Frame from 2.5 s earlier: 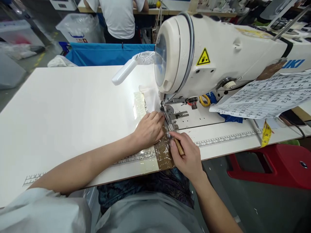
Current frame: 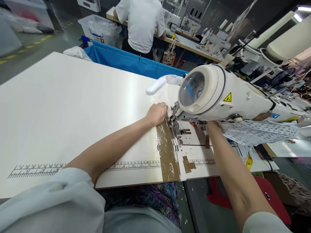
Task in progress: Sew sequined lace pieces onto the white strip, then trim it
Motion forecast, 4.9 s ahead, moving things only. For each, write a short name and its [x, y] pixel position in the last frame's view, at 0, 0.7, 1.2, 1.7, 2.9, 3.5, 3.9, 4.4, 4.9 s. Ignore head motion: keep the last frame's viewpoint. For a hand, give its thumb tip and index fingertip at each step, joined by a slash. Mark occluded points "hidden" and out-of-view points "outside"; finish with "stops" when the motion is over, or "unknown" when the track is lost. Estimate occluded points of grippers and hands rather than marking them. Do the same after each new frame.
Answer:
red and yellow scissors: hidden [197, 129] [194, 131] [191, 131] outside outside outside outside outside
long white strip with lace pieces: [163, 98] [163, 99] [165, 98] [165, 98] [145, 178] [111, 214] [118, 228] [122, 205] [124, 189]
left hand: [165, 111]/[165, 112] [165, 111]/[166, 112] [166, 110]/[167, 112] [165, 109]/[166, 111] outside outside outside outside outside

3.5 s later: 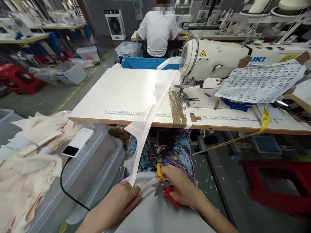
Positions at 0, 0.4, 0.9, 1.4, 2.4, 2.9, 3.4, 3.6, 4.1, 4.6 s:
red and yellow scissors: [164, 184] [178, 168] [178, 152] [172, 152] [170, 157] [175, 152] [180, 150] [191, 146] [206, 165] [248, 174]
long white strip with lace pieces: [145, 126] [148, 124] [149, 120] [150, 121] [149, 120] [155, 121] [157, 120] [158, 123] [153, 123] [145, 125]
left hand: [143, 192]/[138, 198] [159, 163]/[159, 166] [159, 143]/[155, 150] [155, 140]/[153, 148] [155, 147]/[155, 156] [165, 156]/[169, 150] [163, 155]/[166, 153] [159, 154]/[162, 156] [153, 118]/[150, 115] [149, 112]/[148, 112]
right hand: [166, 185]/[161, 182] [169, 168]/[168, 167] [170, 154]/[179, 157] [163, 155]/[175, 153] [164, 158]/[175, 158] [166, 162]/[177, 164] [168, 154]/[175, 158] [178, 149]/[184, 152] [193, 162]/[195, 163] [231, 171]/[235, 180]

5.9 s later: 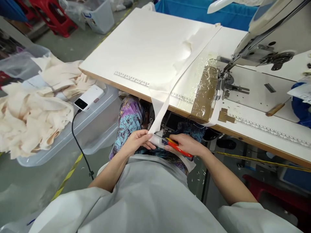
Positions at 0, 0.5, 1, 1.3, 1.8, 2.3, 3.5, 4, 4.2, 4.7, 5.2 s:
red and yellow scissors: [171, 144] [167, 141] [167, 146] [175, 153] [178, 157] [172, 150] [166, 141] [179, 143] [223, 156] [214, 182] [165, 144]
long white strip with lace pieces: [163, 104] [162, 100] [165, 94] [166, 96] [134, 89] [136, 91] [139, 91] [138, 92] [137, 89] [159, 92] [162, 95]
left hand: [155, 135]/[153, 138] [151, 132]/[150, 136] [146, 128]/[147, 126] [154, 112]/[153, 113] [149, 137]/[152, 138] [155, 131]/[155, 136] [156, 127]/[152, 133] [153, 81]/[151, 74] unknown
right hand: [163, 147]/[176, 146] [160, 143]/[172, 145] [159, 146]/[173, 147] [165, 152]/[179, 159] [168, 153]/[177, 161] [162, 149]/[175, 156] [158, 140]/[171, 144] [170, 138]/[172, 141] [205, 149]/[204, 152] [201, 177]/[209, 182] [154, 144]/[168, 147]

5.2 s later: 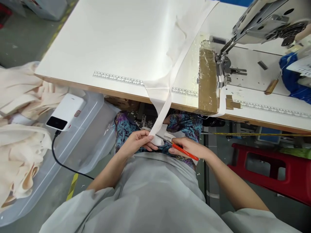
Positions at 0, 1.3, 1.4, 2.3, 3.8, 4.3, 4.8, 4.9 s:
red and yellow scissors: [177, 147] [175, 147] [176, 148] [182, 147] [173, 140] [257, 145] [230, 175] [226, 179]
long white strip with lace pieces: [164, 94] [166, 89] [166, 89] [138, 96] [137, 93] [134, 109] [144, 91] [147, 90]
left hand: [156, 136]/[154, 140] [149, 123]/[147, 116] [151, 116]/[148, 108] [161, 136]/[156, 141] [163, 126]/[159, 128] [137, 94]/[136, 89] [140, 121]/[137, 121] [145, 126]/[142, 127]
right hand: [167, 151]/[180, 149] [166, 148]/[180, 149] [167, 149]/[181, 150] [171, 150]/[183, 152] [162, 140]/[170, 142] [226, 140]/[218, 142] unknown

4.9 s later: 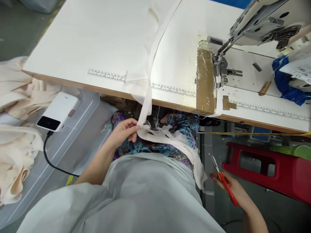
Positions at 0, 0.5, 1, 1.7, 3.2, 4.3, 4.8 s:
red and yellow scissors: [222, 177] [174, 145] [169, 142] [172, 144] [172, 143] [174, 142] [260, 152]
long white strip with lace pieces: [145, 89] [152, 91] [152, 92] [153, 86] [158, 91] [158, 94] [153, 93]
left hand: [143, 127]/[139, 128] [151, 136]/[149, 139] [150, 135]/[148, 139] [141, 122]/[139, 114] [153, 133]/[151, 138] [167, 128]/[163, 131] unknown
right hand: [212, 176]/[215, 178] [164, 150]/[178, 147] [160, 144]/[174, 144] [162, 146]/[175, 146] [162, 148]/[176, 145] [164, 141]/[172, 142] [235, 152]/[230, 152]

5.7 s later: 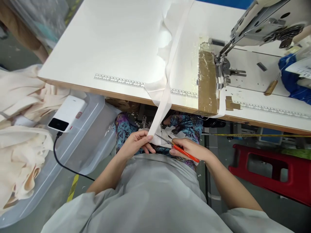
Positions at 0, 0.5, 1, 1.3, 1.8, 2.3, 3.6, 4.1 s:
red and yellow scissors: [177, 148] [172, 145] [169, 142] [172, 148] [188, 147] [176, 145] [169, 142] [193, 144]
long white strip with lace pieces: [164, 91] [163, 92] [164, 91] [164, 90] [116, 86] [116, 90] [118, 93] [119, 93]
left hand: [155, 136]/[153, 140] [154, 136]/[153, 140] [151, 135]/[150, 139] [150, 114]/[147, 108] [140, 133]/[140, 133] [158, 133]/[155, 137] [156, 132]/[153, 137] [136, 73]/[135, 64]
right hand: [167, 152]/[180, 149] [163, 147]/[177, 146] [160, 144]/[175, 144] [164, 151]/[178, 151] [176, 149]/[187, 151] [167, 149]/[179, 148] [160, 144]/[175, 143] [180, 142]/[183, 143]

